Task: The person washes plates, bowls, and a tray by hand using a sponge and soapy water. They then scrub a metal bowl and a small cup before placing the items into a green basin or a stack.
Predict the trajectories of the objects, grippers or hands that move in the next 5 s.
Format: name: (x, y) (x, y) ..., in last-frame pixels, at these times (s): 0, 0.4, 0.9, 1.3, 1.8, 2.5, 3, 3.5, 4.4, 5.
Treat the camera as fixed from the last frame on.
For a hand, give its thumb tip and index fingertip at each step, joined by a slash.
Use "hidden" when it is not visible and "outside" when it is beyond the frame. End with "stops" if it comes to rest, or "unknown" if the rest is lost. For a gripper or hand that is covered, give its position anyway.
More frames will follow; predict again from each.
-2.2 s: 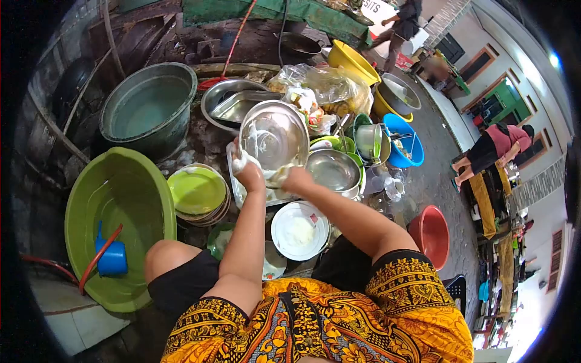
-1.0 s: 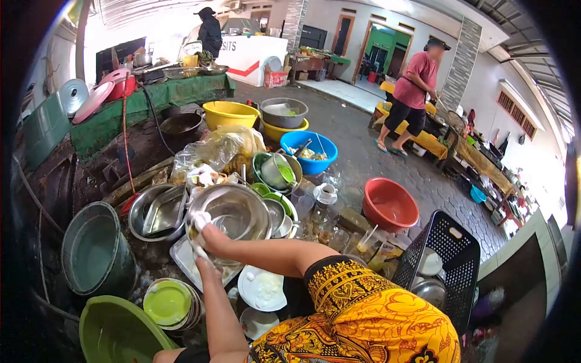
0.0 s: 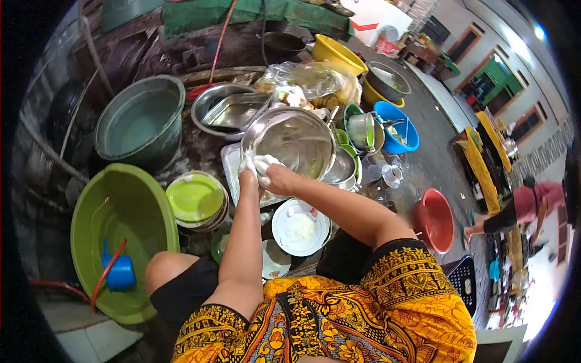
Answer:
steel bowl: (289, 147) (266, 180) (272, 176) (275, 158) (267, 140) (271, 122) (271, 166) (252, 153) (218, 142) (196, 194)
steel bowl: (341, 166) (341, 166) (341, 166) (341, 166) (341, 166) (341, 166) (341, 166) (341, 166) (341, 166) (321, 161)
soapy yellow sponge: (263, 169) (268, 176) (259, 161) (284, 137) (283, 138) (322, 123) (279, 131) (290, 140) (289, 142) hidden
left hand: (247, 154)/(257, 150) (236, 151)/(239, 151) (237, 162)/(237, 166) (231, 147)/(244, 152) (225, 148)/(236, 145) (223, 138)/(232, 127) (249, 143)/(262, 135) (211, 150)/(223, 139) (232, 144)/(234, 147) (220, 196)/(217, 198)
right hand: (263, 179)/(258, 162) (277, 192)/(278, 174) (255, 170)/(260, 157) (276, 149)/(284, 138) (272, 149)/(276, 135) (318, 126)/(320, 133) (268, 132)/(275, 133) (285, 142)/(285, 137) (285, 148)/(285, 143) (331, 180)/(331, 179)

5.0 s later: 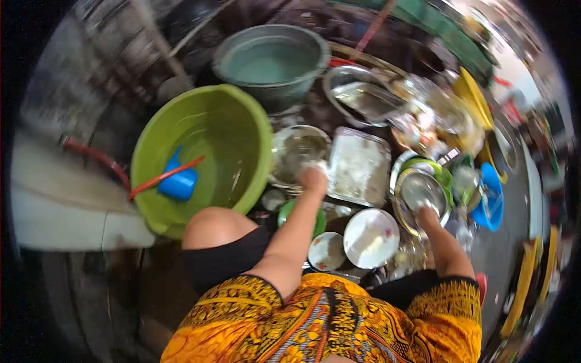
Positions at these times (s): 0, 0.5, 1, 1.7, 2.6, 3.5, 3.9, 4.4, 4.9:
steel bowl: (423, 192) (420, 189) (431, 199) (451, 212) (419, 187) (428, 187) (419, 190) (445, 212) (436, 216)
soapy yellow sponge: hidden hidden (414, 184) (430, 193) (437, 177) (435, 171) (428, 179) (419, 191) (416, 193)
left hand: (323, 172)/(319, 171) (360, 170)/(354, 162) (402, 163)/(409, 178) (419, 182)/(416, 181) (386, 158)/(381, 149) (385, 159)/(383, 152) (384, 168)/(383, 154) (408, 185)/(411, 174) (400, 188)/(403, 170)
right hand: (421, 215)/(421, 214) (439, 186)/(443, 179) (416, 214)/(413, 206) (418, 199)/(419, 193) (415, 197)/(417, 181) (424, 177)/(425, 174) (397, 210)/(397, 206) (415, 202)/(416, 197) (411, 207)/(413, 203)

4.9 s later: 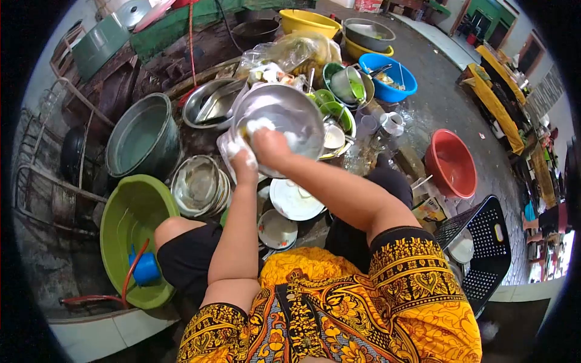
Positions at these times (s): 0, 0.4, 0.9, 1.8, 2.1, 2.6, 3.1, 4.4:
steel bowl: (278, 127) (246, 138) (274, 143) (279, 140) (253, 141) (278, 145) (264, 166) (254, 136)
soapy yellow sponge: (255, 130) (249, 159) (229, 144) (250, 124) (249, 168) (258, 160) (256, 154) (238, 142)
left hand: (243, 139)/(236, 126) (221, 153)/(213, 139) (237, 156)/(232, 141) (238, 145)/(240, 136) (219, 151)/(221, 145) (234, 146)/(240, 144) (229, 139)/(241, 140) (206, 142)/(223, 135)
right hand: (261, 142)/(262, 138) (251, 162)/(255, 158) (239, 146)/(238, 135) (243, 135)/(250, 129) (257, 172)/(254, 164) (255, 178)/(260, 165) (266, 165)/(263, 157) (235, 154)/(232, 138)

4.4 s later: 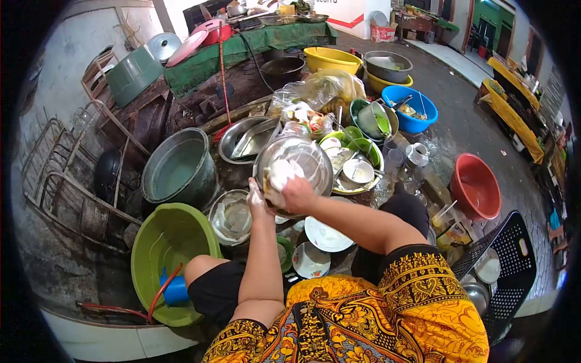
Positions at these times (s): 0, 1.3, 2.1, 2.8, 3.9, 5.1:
steel bowl: (293, 172) (256, 155) (246, 204) (246, 207) (244, 208) (253, 205)
soapy yellow sponge: (281, 178) (287, 191) (434, 200) (451, 175) (435, 202) (442, 184)
clear plastic cup: (438, 217) (438, 217) (438, 217) (438, 217) (438, 217) (423, 191)
left hand: (250, 177)/(264, 172) (238, 171)/(246, 167) (253, 204)/(249, 205) (254, 217)/(251, 209) (259, 213)/(256, 208) (271, 210)/(272, 203)
right hand: (278, 189)/(275, 175) (282, 180)/(278, 179) (429, 200)/(435, 200) (447, 180)/(456, 169) (429, 203)/(435, 201) (435, 185)/(438, 184)

